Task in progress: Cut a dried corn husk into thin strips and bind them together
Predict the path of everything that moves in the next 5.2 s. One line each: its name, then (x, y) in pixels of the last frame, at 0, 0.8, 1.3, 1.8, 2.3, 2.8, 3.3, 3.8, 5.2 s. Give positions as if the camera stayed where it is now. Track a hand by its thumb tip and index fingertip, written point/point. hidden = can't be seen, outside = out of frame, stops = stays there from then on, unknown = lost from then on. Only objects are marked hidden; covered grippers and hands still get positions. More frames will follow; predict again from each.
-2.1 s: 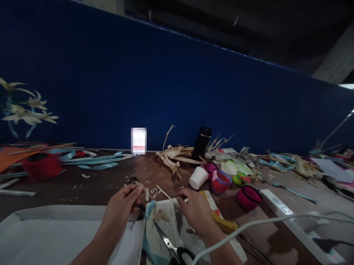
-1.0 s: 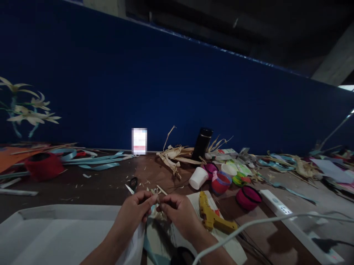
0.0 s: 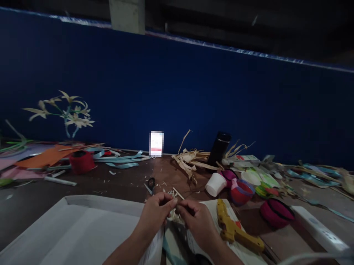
right hand: (178, 205)/(176, 212) (179, 207)/(172, 204) (176, 208)/(172, 205) (177, 204)/(175, 211) (178, 204)/(175, 214) (180, 203)/(178, 212) (185, 198)/(177, 202) (179, 205)/(180, 208) (179, 206)/(180, 210)

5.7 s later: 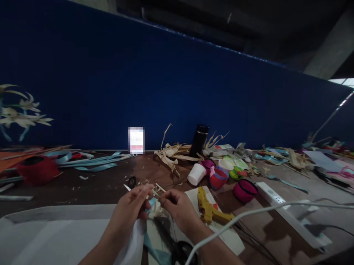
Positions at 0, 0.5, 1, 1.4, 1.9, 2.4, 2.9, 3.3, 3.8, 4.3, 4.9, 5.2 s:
left hand: (150, 188)/(152, 189) (155, 193)/(155, 198) (154, 193)/(153, 197) (156, 193)/(156, 195) (155, 193)/(154, 194) (150, 190)/(150, 188) (150, 189)/(149, 188) (150, 189)/(149, 188) (149, 188)/(148, 188) (147, 187)/(149, 189) (148, 186)/(148, 187) (148, 186)/(147, 186)
right hand: (159, 199)/(162, 202) (159, 201)/(162, 203) (161, 198)/(158, 197) (157, 201)/(158, 202) (158, 201)/(158, 202) (169, 189)/(169, 192) (177, 206)/(180, 207) (182, 207)/(180, 207) (182, 209)/(180, 209) (182, 209)/(181, 210) (167, 202)/(169, 197) (169, 197)/(170, 181)

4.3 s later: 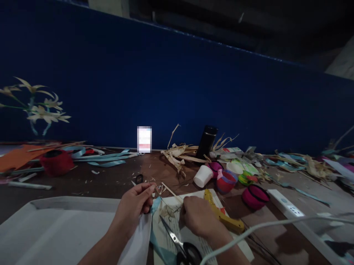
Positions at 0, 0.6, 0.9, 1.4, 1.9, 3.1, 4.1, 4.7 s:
thin corn husk strip: hidden (177, 198) (175, 195) (175, 196) (170, 204) (167, 196) stops
right hand: (188, 210)/(187, 211) (174, 201)/(176, 197) (176, 196)/(177, 181) (176, 198)/(175, 184) (173, 205)/(174, 204) (167, 202)/(167, 203) (172, 201)/(166, 202) (172, 201)/(167, 198)

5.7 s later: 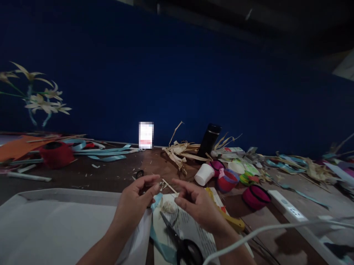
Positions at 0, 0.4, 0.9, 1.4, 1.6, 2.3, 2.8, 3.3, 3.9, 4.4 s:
left hand: (159, 184)/(157, 178) (162, 187)/(161, 184) (163, 187)/(162, 186) (164, 187)/(164, 189) (163, 187)/(163, 188) (162, 188)/(163, 187) (164, 190)/(165, 188) (163, 188)/(163, 183) stops
right hand: (176, 199)/(173, 182) (175, 200)/(170, 186) (174, 201)/(168, 189) (174, 200)/(169, 194) stops

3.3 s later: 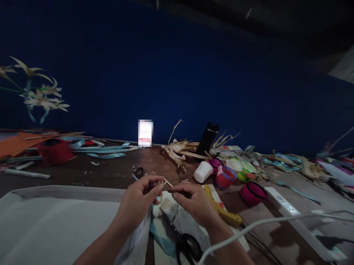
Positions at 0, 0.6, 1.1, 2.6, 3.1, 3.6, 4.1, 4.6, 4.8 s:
left hand: (163, 184)/(163, 179) (162, 183)/(162, 179) (162, 182)/(163, 181) (164, 182)/(165, 185) (162, 184)/(163, 186) (160, 183)/(160, 188) stops
right hand: (173, 194)/(168, 191) (172, 195)/(168, 193) (172, 193)/(168, 191) (169, 192)/(169, 193) (169, 192)/(168, 194) (170, 194)/(168, 195) (171, 193)/(166, 199) (170, 201)/(168, 199) (169, 202)/(168, 198)

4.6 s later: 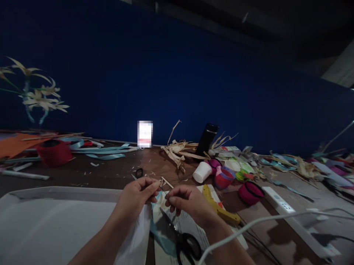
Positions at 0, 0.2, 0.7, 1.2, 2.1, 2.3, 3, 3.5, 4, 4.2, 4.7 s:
right hand: (170, 200)/(168, 199) (169, 201)/(168, 197) (167, 199)/(169, 191) (171, 193)/(169, 194) (171, 193)/(170, 195) (173, 190)/(171, 197) (169, 193)/(173, 198) (169, 194)/(174, 198) (169, 194)/(172, 197) (167, 193)/(169, 194) (168, 194)/(169, 194)

